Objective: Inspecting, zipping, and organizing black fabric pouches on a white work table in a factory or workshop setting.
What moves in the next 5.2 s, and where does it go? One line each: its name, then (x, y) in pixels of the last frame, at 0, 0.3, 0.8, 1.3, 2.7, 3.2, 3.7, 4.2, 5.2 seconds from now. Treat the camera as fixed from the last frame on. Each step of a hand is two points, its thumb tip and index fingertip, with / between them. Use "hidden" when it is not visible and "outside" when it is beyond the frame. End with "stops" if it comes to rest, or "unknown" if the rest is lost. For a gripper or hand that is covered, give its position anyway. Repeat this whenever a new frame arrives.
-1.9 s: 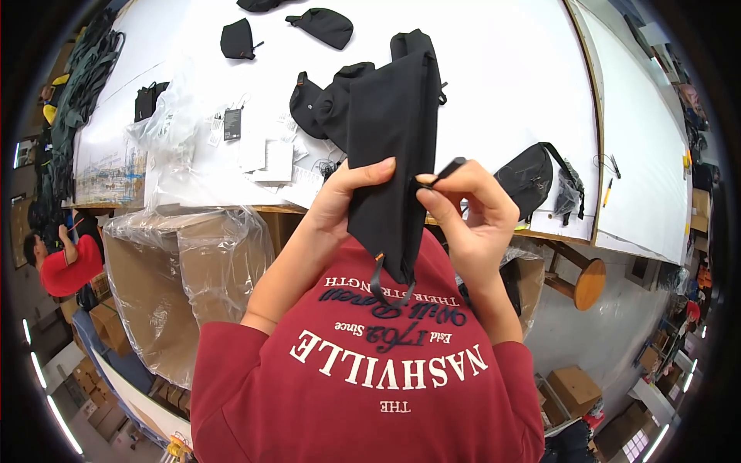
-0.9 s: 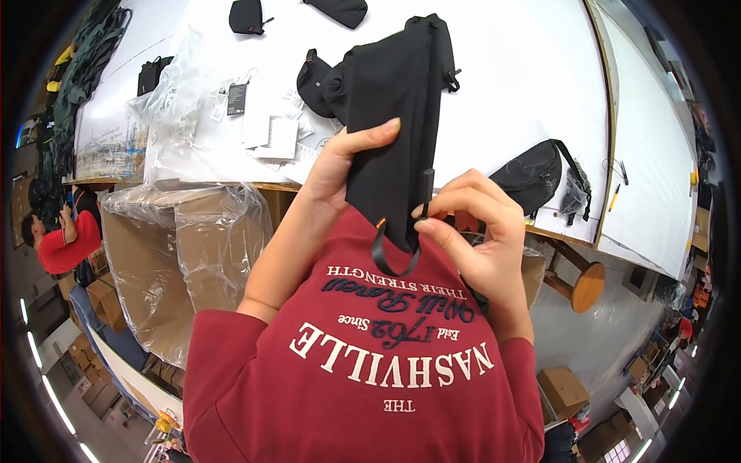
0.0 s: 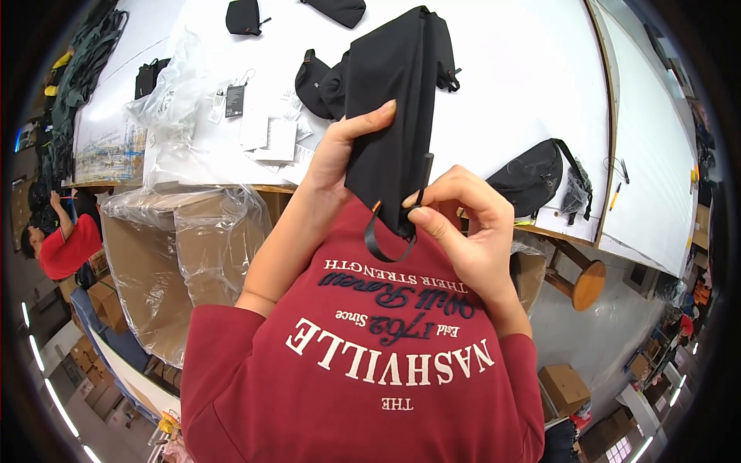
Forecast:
black zippered fabric pouch: (390, 118) (394, 104) (399, 145) (398, 109) (452, 51) stops
black zippered fabric pouch: (243, 16) (243, 16) (243, 16) (243, 16) (306, 7) outside (353, 64) (327, 71) (344, 74)
left hand: (376, 101)/(405, 105) (376, 100)/(390, 101) (353, 153)/(357, 120) (330, 106)/(335, 89) (302, 50)/(295, 42) (364, 107)/(334, 47) (361, 123)/(387, 107) (353, 139)/(379, 119) (364, 146)/(371, 109)
right hand: (413, 215)/(421, 210) (422, 182)/(426, 123) (449, 162)/(457, 141) (464, 124)/(462, 117) (402, 75)/(398, 61) (376, 84)/(374, 72) (396, 136)/(396, 131) (408, 201)/(413, 184) (435, 223)/(439, 215)

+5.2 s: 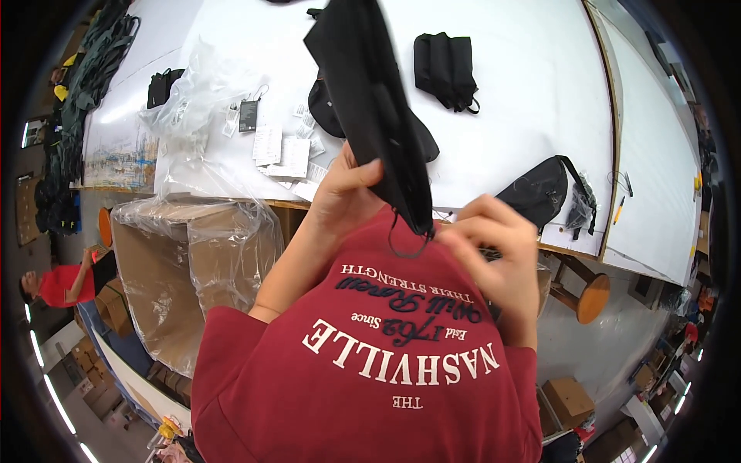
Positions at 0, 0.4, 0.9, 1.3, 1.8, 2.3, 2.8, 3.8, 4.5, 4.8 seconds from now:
black zippered fabric pouch: (373, 110) (420, 133) (421, 135) (423, 136) (431, 155) (413, 184) (417, 210) (483, 74) stops
black zippered fabric pouch: (421, 141) (421, 141) (421, 141) (421, 141) (421, 141) (421, 141) (421, 141) (421, 141) (388, 150) (368, 160)
left hand: (380, 168)/(387, 132) (407, 178)/(421, 136) (406, 169)/(426, 158) (400, 156)/(426, 151) (401, 169)/(404, 155) (385, 191)/(391, 163) (366, 237)/(385, 209) (389, 130)/(374, 104) (364, 94)/(370, 74) (341, 96)/(355, 79)
right hand: (446, 243)/(449, 235) (454, 182)/(446, 141) (459, 195)/(467, 185) (454, 223)/(454, 215) (435, 201)/(447, 163) (442, 202)/(449, 175) (467, 238)/(460, 216) (490, 89)/(493, 93) (422, 161)/(412, 144) (406, 234)/(407, 220)

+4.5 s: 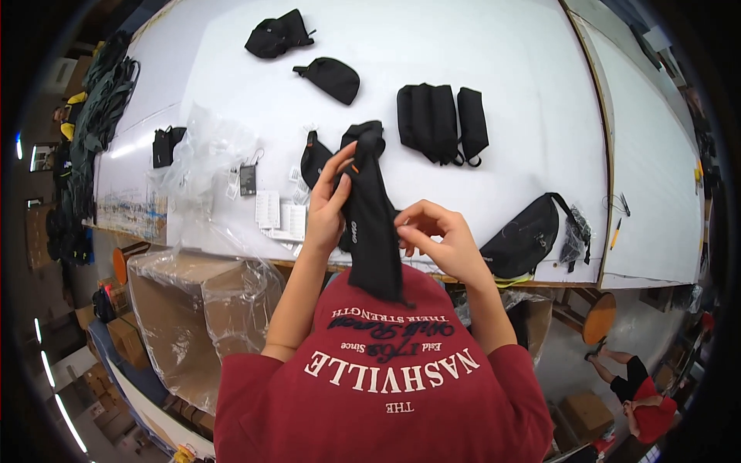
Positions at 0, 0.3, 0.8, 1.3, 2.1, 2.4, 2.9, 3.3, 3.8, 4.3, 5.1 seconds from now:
black zippered fabric pouch: (373, 220) (353, 236) (369, 242) (419, 177) (391, 192) (389, 173) stops
black zippered fabric pouch: (332, 79) (332, 79) (332, 79) (332, 79) (336, 78) (357, 87) (373, 211) (416, 274) (416, 302) (418, 304) (386, 303)
left hand: (344, 174)/(350, 149) (322, 181)/(334, 161) (341, 221)/(329, 167) (352, 188)/(346, 171) (342, 86)/(328, 95) (339, 106)/(337, 100) (350, 202)/(356, 189) (428, 266)/(416, 253) (420, 268)/(416, 263) (366, 265)/(365, 244) (381, 264)/(391, 257)
right hand: (400, 236)/(392, 219) (385, 307)/(387, 293) (385, 294)/(397, 291) (422, 208)/(430, 208) (398, 209)/(408, 192) (425, 169)/(441, 147) (455, 230)/(438, 203) (491, 267)/(443, 247) (486, 288)/(439, 257) (539, 262)/(481, 251) (436, 287)/(438, 279)

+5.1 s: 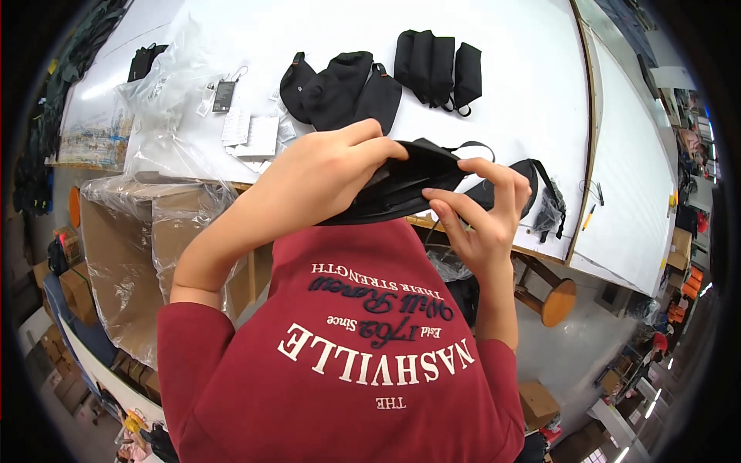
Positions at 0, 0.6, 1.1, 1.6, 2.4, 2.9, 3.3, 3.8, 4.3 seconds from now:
black zippered fabric pouch: (396, 183) (384, 197) (354, 229) (346, 217) (340, 207) (329, 201) (340, 209) (339, 208) (378, 139)
left hand: (377, 163)/(390, 156) (375, 193)/(391, 172) (362, 222)/(369, 212) (354, 210)/(362, 203) (349, 209)/(358, 202) (343, 206)/(351, 196) (351, 215)/(366, 192) (362, 185)/(353, 167) (360, 116)/(372, 111)
right hand: (432, 203)/(437, 193) (432, 188)/(447, 183) (414, 228)/(418, 213) (397, 208)/(404, 197) (385, 190)/(400, 188) (429, 165)/(430, 171) (444, 170)/(444, 155) (395, 215)/(394, 200) (404, 171)/(420, 157)

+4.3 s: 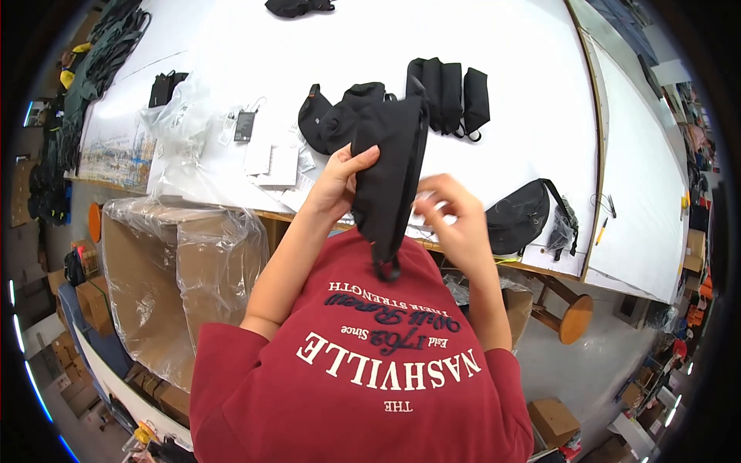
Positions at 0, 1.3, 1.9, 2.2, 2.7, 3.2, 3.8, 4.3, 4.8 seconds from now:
black zippered fabric pouch: (388, 174) (376, 167) (380, 213) (381, 242) (386, 278) (393, 272) (508, 102) (488, 97) (488, 99)
left hand: (372, 149)/(384, 142) (366, 134)/(375, 130) (340, 203)/(332, 169) (337, 219)/(337, 207) (335, 314)/(336, 290) (344, 285)/(321, 274) (327, 170)/(326, 170) (316, 26)/(300, 15) (310, 18)/(307, 6)
right hand: (415, 199)/(430, 186) (412, 235)/(411, 217) (433, 223)/(445, 195) (451, 253)/(459, 236) (451, 333)/(462, 312) (456, 294)/(471, 284) (511, 120)/(511, 129) (503, 136)/(498, 143) (520, 159)/(515, 164)

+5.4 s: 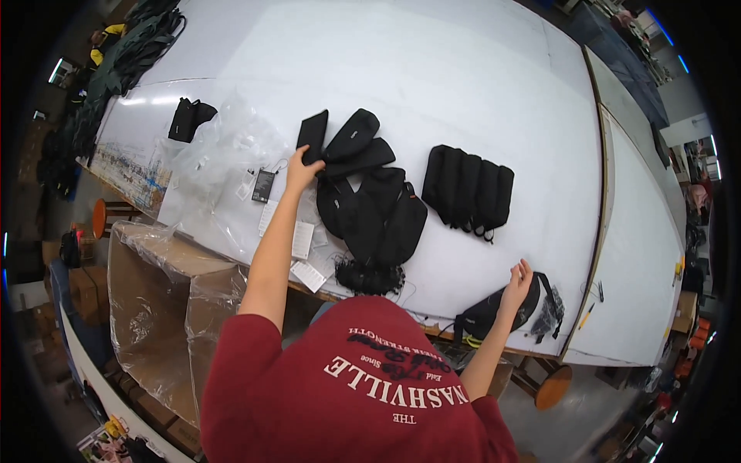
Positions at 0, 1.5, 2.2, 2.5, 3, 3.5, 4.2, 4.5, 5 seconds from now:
black zippered fabric pouch: (311, 137) (411, 359) (407, 345) (407, 350) (392, 399) (391, 363) (392, 334) (389, 334) (402, 340)
left hand: (317, 160)/(306, 145) (388, 354)/(398, 321) (365, 307)/(372, 279) (355, 317)/(362, 312) (360, 382)/(364, 363) (359, 325)/(356, 329) (352, 311)/(367, 306) (352, 300)/(367, 308) (370, 292)/(375, 297)
right hand: (516, 266)/(520, 259) (439, 317)/(443, 303) (442, 335)/(457, 300) (453, 345)/(458, 339) (437, 398)/(439, 390) (450, 345)/(435, 333) (429, 347)/(449, 308) (425, 343)/(451, 301) (445, 326)/(439, 301)

